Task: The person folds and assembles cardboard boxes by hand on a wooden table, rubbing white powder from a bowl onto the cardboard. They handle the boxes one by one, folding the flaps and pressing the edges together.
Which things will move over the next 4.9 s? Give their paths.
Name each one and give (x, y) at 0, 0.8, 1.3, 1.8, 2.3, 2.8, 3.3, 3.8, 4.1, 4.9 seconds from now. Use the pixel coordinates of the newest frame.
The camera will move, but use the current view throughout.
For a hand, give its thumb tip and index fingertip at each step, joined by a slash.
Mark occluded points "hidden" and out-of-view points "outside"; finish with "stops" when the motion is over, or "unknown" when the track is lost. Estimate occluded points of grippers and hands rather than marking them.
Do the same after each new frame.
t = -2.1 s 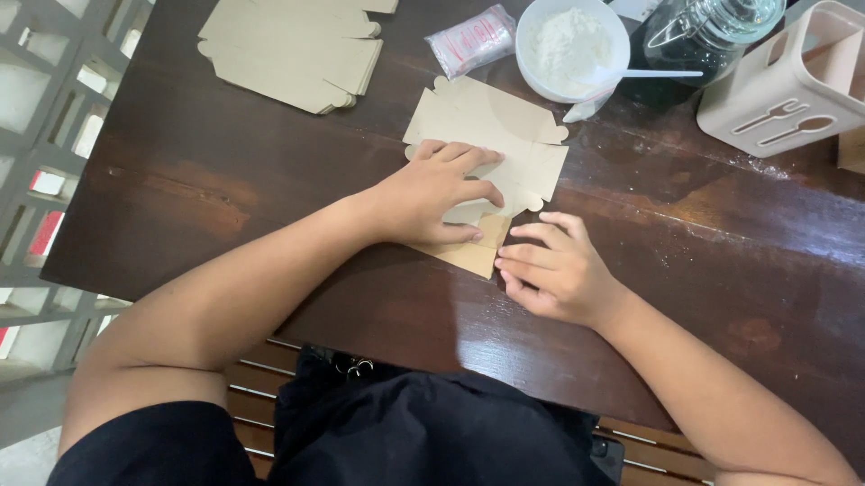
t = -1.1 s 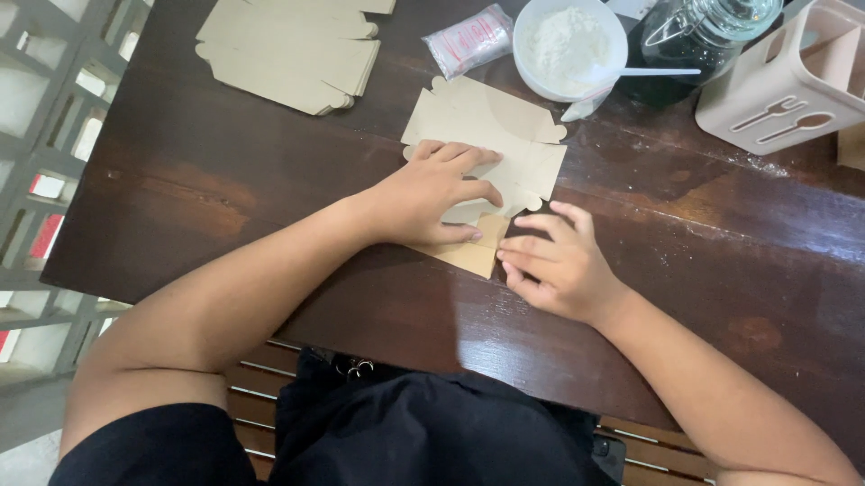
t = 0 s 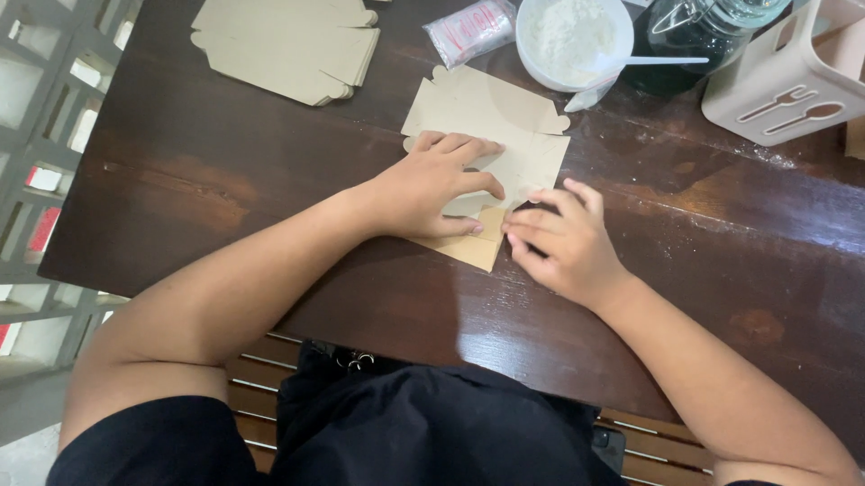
right hand: (509, 233)/(508, 234) (507, 245)/(507, 246) (510, 235)/(509, 234) (512, 228)/(512, 228) (512, 234)/(511, 233) (513, 236)/(509, 234) (512, 233)/(511, 232) (512, 234)/(511, 234) (500, 261)/(501, 259) (512, 239)/(512, 239)

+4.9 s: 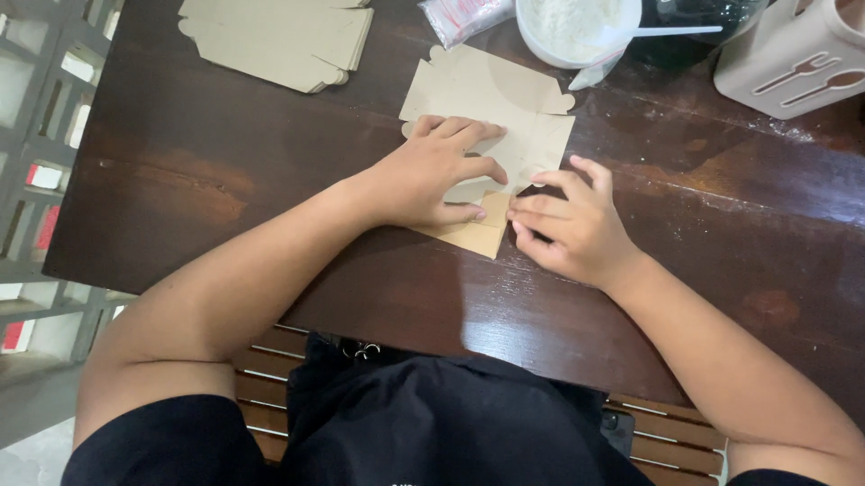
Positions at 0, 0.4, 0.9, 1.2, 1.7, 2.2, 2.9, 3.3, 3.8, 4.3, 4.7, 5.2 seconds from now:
die-cut cardboard box blank: (480, 149) (480, 148) (479, 150) (480, 147) (480, 149) (484, 141) (483, 151) (483, 152) (483, 149) (470, 146) (473, 132) (444, 140)
left hand: (480, 214)/(497, 183) (480, 217)/(499, 186) (480, 216)/(496, 188) (486, 216)/(498, 183) (488, 222)/(497, 202) (490, 241)/(501, 204) (489, 246)/(506, 193) (480, 247)/(489, 193) (475, 238)/(499, 211) (508, 237)/(517, 202) (488, 198)/(491, 186) (450, 146)/(467, 139)
right hand: (513, 220)/(514, 219) (509, 240)/(508, 239) (510, 250)/(504, 249) (516, 220)/(514, 219) (517, 231)/(517, 230) (515, 235)/(516, 237) (510, 237)/(510, 240) (516, 217)/(521, 221) (510, 251)/(515, 217) (519, 233)/(518, 221) (537, 199)/(532, 186) (531, 194)/(531, 162)

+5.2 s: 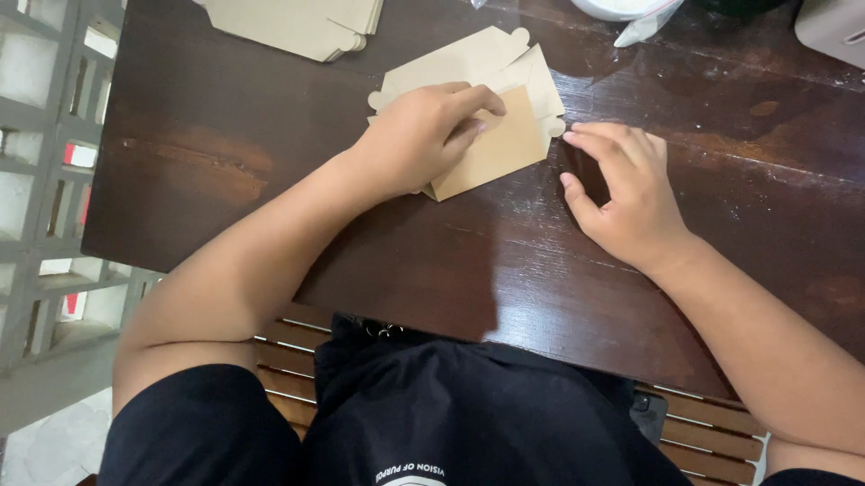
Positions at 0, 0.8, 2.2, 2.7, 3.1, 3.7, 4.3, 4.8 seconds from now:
die-cut cardboard box blank: (469, 115) (477, 134) stops
left hand: (475, 122)/(495, 114) (490, 180)/(518, 125) (523, 123)/(525, 111) (533, 120)/(532, 109) (526, 114)/(531, 112) stops
right hand: (567, 174)/(568, 138) (505, 308)/(491, 218) (527, 217)/(538, 128) (520, 229)/(518, 156) (547, 204)/(532, 146) (537, 220)/(514, 162) (541, 220)/(507, 168) (521, 257)/(499, 199)

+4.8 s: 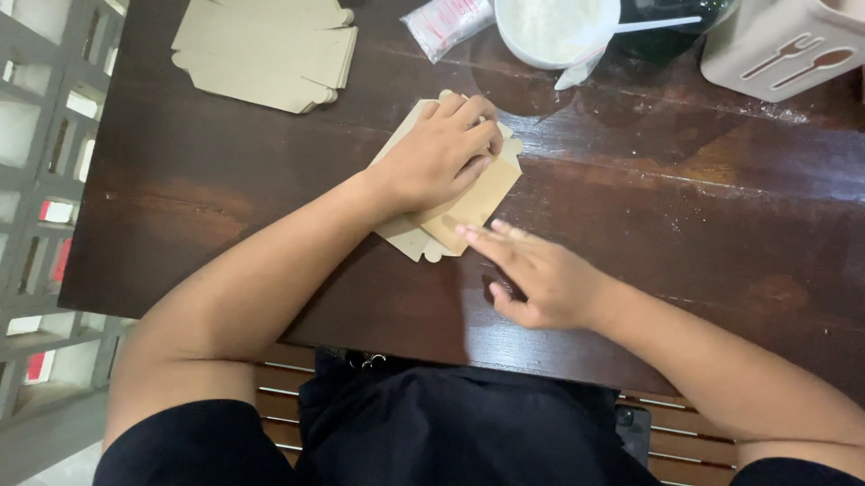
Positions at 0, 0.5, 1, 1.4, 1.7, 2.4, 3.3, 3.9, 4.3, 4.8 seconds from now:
right hand: (493, 287)/(467, 234) (492, 253)/(464, 216) (473, 302)/(441, 250) (510, 230)/(490, 174) (482, 290)/(449, 239) (486, 292)/(458, 232) (512, 230)/(492, 172) (511, 230)/(495, 175) (489, 286)/(460, 245) (487, 274)/(459, 230)

